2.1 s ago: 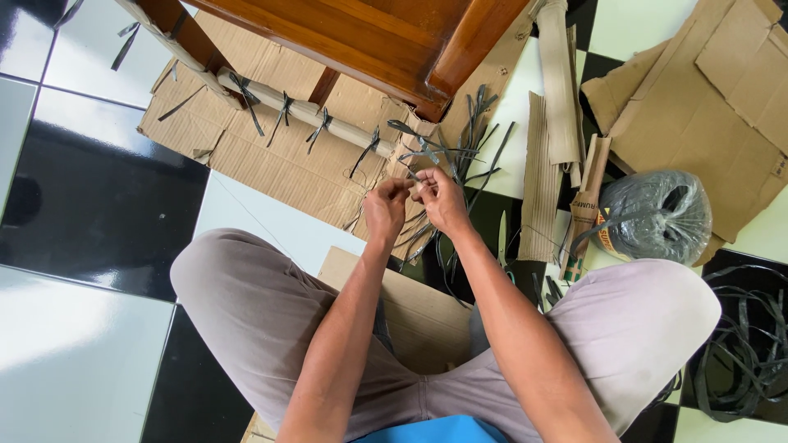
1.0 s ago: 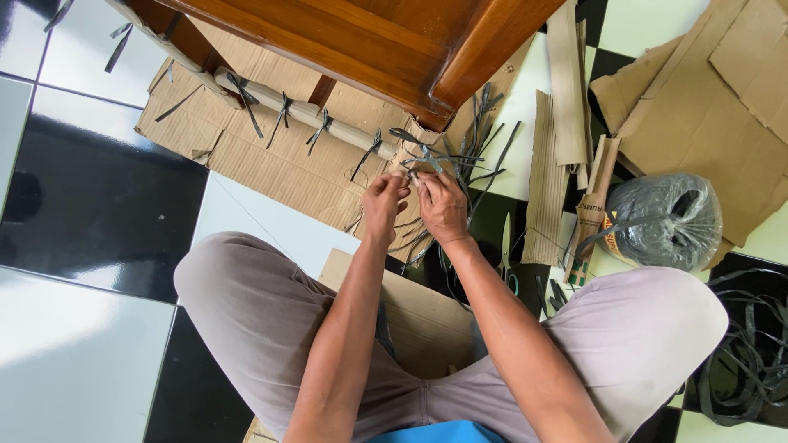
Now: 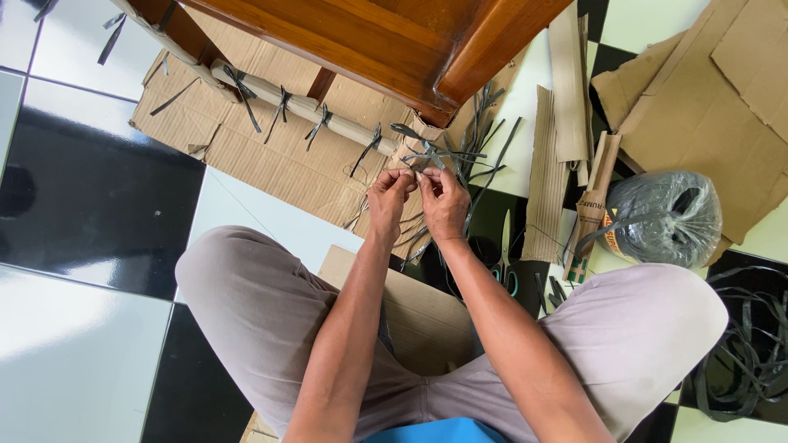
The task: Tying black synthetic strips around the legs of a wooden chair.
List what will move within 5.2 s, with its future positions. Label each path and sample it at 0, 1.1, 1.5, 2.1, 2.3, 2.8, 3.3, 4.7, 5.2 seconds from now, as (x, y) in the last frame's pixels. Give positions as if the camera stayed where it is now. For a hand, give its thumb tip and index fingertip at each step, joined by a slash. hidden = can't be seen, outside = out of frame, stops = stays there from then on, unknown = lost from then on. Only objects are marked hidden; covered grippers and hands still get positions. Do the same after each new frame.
black synthetic strip: (494, 172) (494, 172) (494, 172) (494, 172) (494, 172) (494, 172) (494, 172) (513, 207) (446, 217)
left hand: (411, 174)/(410, 174) (411, 170)/(407, 168) (411, 170)/(407, 172) (404, 160)/(403, 163) (401, 158)/(400, 160) (423, 171)/(417, 170) (423, 170)/(421, 170) (412, 176)/(409, 174) (444, 199)/(448, 203)
right hand: (419, 174)/(424, 174) (420, 180)/(414, 174) (417, 183)/(415, 174) (436, 177)/(439, 174) (440, 177)/(443, 177) (437, 192)/(434, 194) (423, 198)/(422, 202) (503, 216)/(508, 212) (443, 225)/(443, 216)

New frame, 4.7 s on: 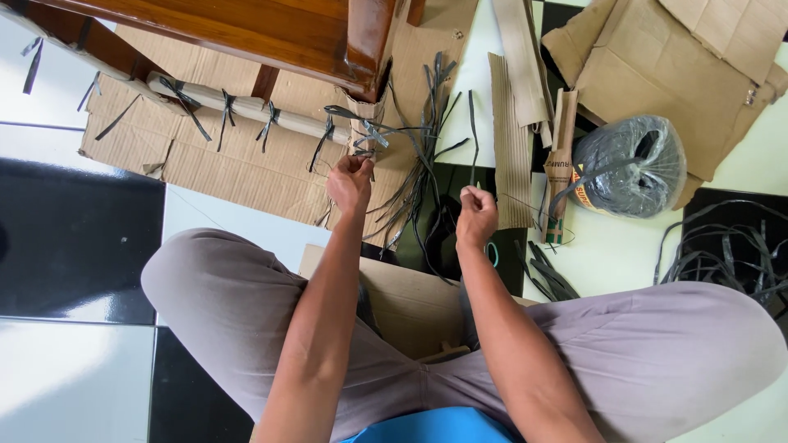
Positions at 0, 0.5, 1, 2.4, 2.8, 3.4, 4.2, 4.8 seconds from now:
black synthetic strip: (472, 178) (407, 200) (390, 199) (371, 168) (361, 158) (338, 159) (343, 155) (333, 164)
left hand: (368, 165)/(365, 164) (403, 182)/(409, 186) (395, 202)/(394, 198) (362, 167)/(332, 149) (351, 155)/(322, 148) (340, 171)/(342, 167) (352, 164)/(354, 167) (336, 174)/(336, 177)
right hand: (466, 189)/(470, 184) (406, 207)/(406, 199) (388, 216)/(389, 202) (381, 159)/(385, 160) (399, 151)/(398, 153) (349, 165)/(352, 168) (350, 177)/(345, 173) (345, 188)/(343, 188)

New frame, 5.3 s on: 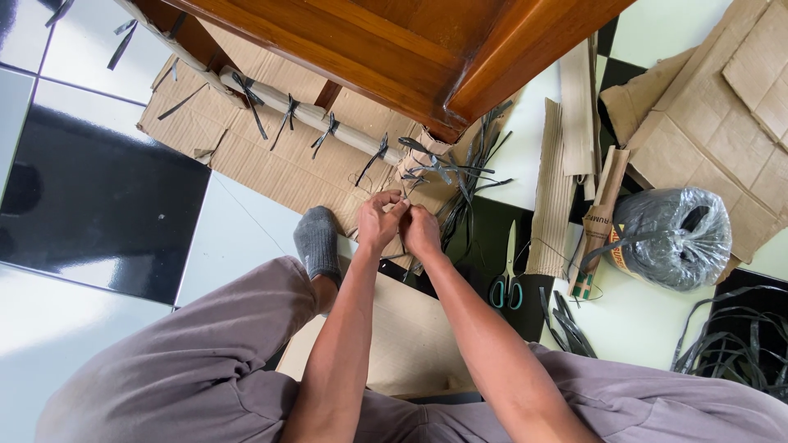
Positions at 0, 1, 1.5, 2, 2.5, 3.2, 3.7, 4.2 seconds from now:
left hand: (405, 204)/(404, 204) (404, 212)/(406, 205) (400, 205)/(401, 197) (404, 199)/(404, 201) (407, 198)/(407, 202) (406, 206)/(405, 208) (389, 181)/(408, 188) (398, 187)/(405, 191)
right hand: (403, 215)/(405, 220) (407, 192)/(406, 187) (411, 204)/(402, 186) (403, 218)/(410, 191) (406, 215)/(414, 201) (414, 206)/(404, 195) (410, 195)/(411, 197) (415, 192)/(415, 195)

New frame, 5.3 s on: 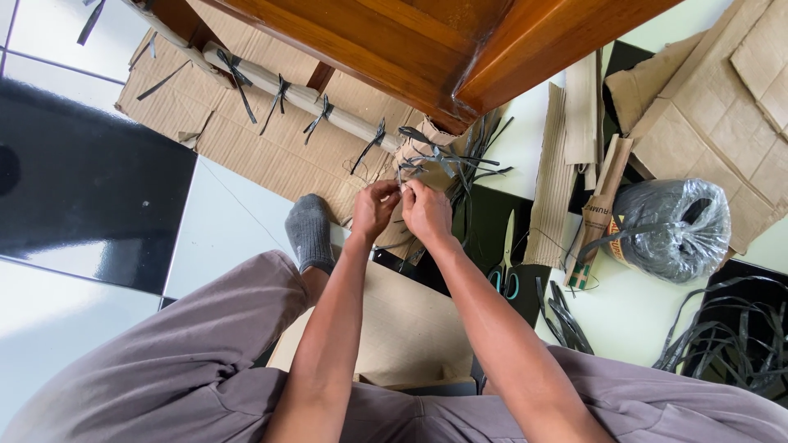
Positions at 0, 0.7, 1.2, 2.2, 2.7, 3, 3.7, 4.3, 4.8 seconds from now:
left hand: (398, 198)/(402, 186) (381, 180)/(382, 183) (384, 192)/(384, 196) (404, 209)/(410, 200) (395, 184)/(397, 179) (400, 175)/(403, 182) (402, 177)/(404, 178) (404, 182)/(400, 181) (402, 181)/(400, 187)
right hand: (406, 190)/(404, 191) (433, 176)/(435, 175) (435, 179)/(439, 179) (413, 190)/(410, 184) (413, 188)/(403, 183) (409, 184)/(405, 181) (414, 186)/(407, 178) (409, 194)/(403, 185) (419, 194)/(419, 191)

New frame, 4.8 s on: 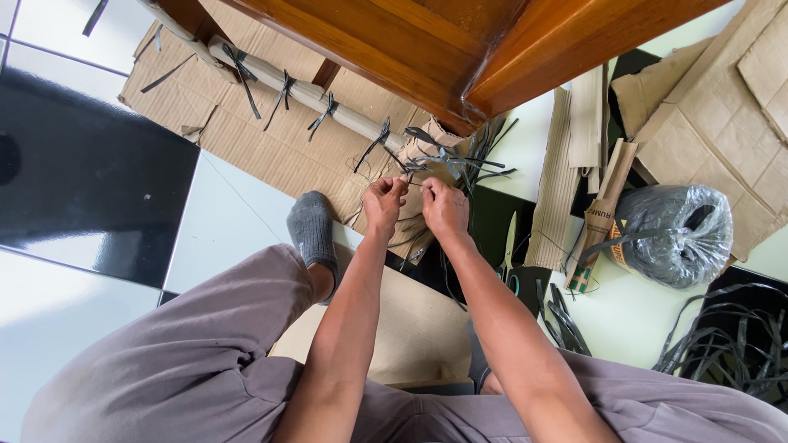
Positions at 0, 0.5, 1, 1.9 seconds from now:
left hand: (406, 178)/(404, 184) (388, 162)/(392, 168) (385, 158)/(388, 164) (439, 221)/(445, 216)
right hand: (423, 192)/(423, 188) (435, 186)/(437, 187) (434, 214)/(433, 212) (469, 201)/(467, 192)

